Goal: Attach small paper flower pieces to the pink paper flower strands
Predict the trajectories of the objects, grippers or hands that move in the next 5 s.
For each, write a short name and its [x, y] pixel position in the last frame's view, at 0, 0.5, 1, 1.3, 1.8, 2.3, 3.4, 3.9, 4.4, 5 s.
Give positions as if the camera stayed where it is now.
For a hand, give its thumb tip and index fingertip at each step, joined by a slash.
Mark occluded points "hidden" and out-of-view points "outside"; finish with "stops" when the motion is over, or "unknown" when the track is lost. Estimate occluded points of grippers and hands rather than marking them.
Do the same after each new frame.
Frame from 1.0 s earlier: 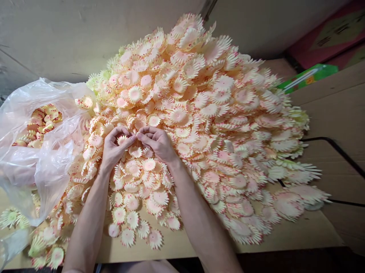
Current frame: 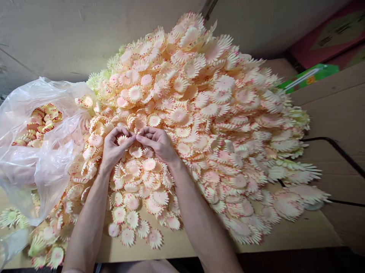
small stack of paper flower pieces: [123, 140] [124, 139] [121, 140] [122, 139] [129, 137] [140, 131] [138, 138] [129, 135] [137, 139] [137, 134]
left hand: [137, 139]/[127, 137] [137, 139]/[125, 139] [134, 139]/[126, 135] [129, 135]/[129, 131] [133, 143]/[138, 126] [140, 143]/[137, 131] [141, 146]/[138, 132] [133, 138]/[130, 131] [140, 148]/[137, 134] [137, 140]/[132, 134]
right hand: [138, 137]/[140, 138] [139, 137]/[140, 138] [159, 118]/[159, 129] [139, 134]/[147, 131] [131, 143]/[132, 132] [139, 137]/[141, 138] [141, 138]/[139, 138] [142, 135]/[141, 139] [139, 141]/[139, 141] [139, 137]/[139, 140]

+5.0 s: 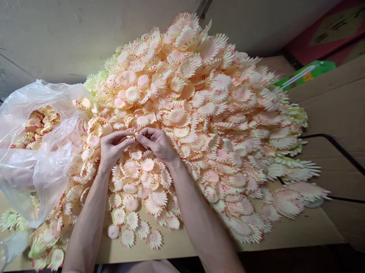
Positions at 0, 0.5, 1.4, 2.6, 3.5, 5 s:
small stack of paper flower pieces: [135, 135] [126, 136] [137, 139] [132, 134] [137, 135] [136, 137]
left hand: [135, 141]/[130, 135] [128, 134]/[122, 133] [132, 136]/[129, 134] [131, 134]/[126, 130] [131, 138]/[133, 132] [137, 140]/[134, 144]
right hand: [137, 137]/[137, 141] [146, 135]/[148, 139] [137, 140]/[145, 147] [139, 134]/[141, 129] [136, 137]/[139, 134] [140, 142]/[138, 142]

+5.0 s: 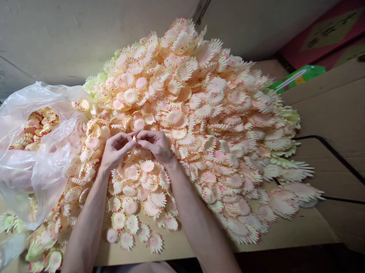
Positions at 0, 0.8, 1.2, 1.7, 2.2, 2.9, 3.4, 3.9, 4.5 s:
left hand: [136, 141]/[133, 145] [125, 134]/[123, 140] [130, 136]/[130, 139] [129, 135]/[129, 134] [131, 137]/[131, 140] [124, 132]/[122, 134] [131, 139]/[131, 136] [132, 140]/[134, 140] [134, 141]/[134, 140]
right hand: [138, 143]/[136, 143] [151, 144]/[154, 147] [138, 145]/[142, 144] [133, 139]/[147, 139] [130, 144]/[134, 140] [140, 140]/[143, 145] [134, 142]/[132, 140] [133, 144]/[133, 143] [134, 144]/[134, 143]

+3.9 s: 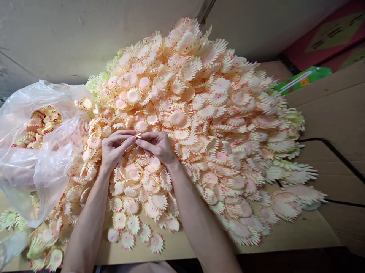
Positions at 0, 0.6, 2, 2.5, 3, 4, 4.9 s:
small stack of paper flower pieces: [138, 136] [138, 137] [138, 135] [123, 139] [134, 136] [134, 136] hidden
left hand: [134, 140]/[136, 140] [136, 140]/[137, 140] [133, 137]/[133, 139] [119, 127]/[117, 134] [132, 136]/[131, 138] [134, 138]/[132, 142] [123, 136]/[128, 150]
right hand: [136, 143]/[136, 142] [136, 143]/[136, 143] [134, 144]/[139, 143] [138, 144]/[144, 149] [136, 140]/[136, 139] [136, 141]/[137, 142] [158, 127]/[160, 141]

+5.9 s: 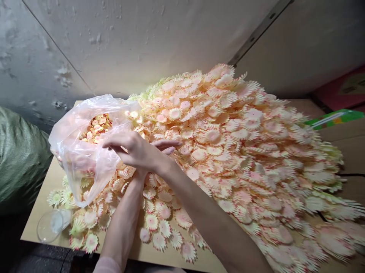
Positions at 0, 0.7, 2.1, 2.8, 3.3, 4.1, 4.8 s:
bunch of red-tipped paper flower stacks: hidden [95, 132] [114, 134] [159, 142] [153, 142] [155, 143] [172, 170]
handful of loose pink paper flowers: [165, 199] [165, 199] [165, 199] [167, 201] [190, 166] [308, 105] [297, 115]
right hand: [115, 148]/[100, 151] [101, 138]/[95, 139] [113, 141]/[107, 127] [151, 177]/[157, 144] [163, 178]/[169, 157] [266, 116]/[360, 70] [167, 183]/[187, 158]

